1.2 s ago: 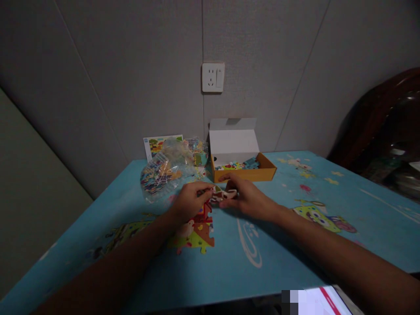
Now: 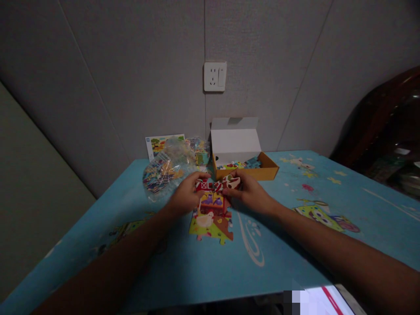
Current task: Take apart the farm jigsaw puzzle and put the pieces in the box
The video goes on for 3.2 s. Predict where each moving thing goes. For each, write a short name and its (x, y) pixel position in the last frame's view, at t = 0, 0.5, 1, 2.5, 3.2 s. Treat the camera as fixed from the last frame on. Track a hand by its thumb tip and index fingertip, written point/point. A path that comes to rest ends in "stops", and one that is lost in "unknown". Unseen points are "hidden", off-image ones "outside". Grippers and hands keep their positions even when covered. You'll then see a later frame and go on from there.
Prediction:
partly assembled farm jigsaw puzzle: (211, 217) (215, 210) (215, 214) (219, 216) (220, 213)
bunch of jigsaw pieces: (228, 183) (233, 176) (225, 184) (240, 167) (240, 166)
left hand: (204, 192)/(210, 178) (208, 191)/(205, 186) (211, 188)/(211, 183) (218, 237)/(219, 196) (217, 229)/(214, 207)
right hand: (223, 192)/(228, 183) (227, 182)/(233, 178) (221, 191)/(222, 182) (238, 170)/(240, 160) (226, 209)/(230, 196)

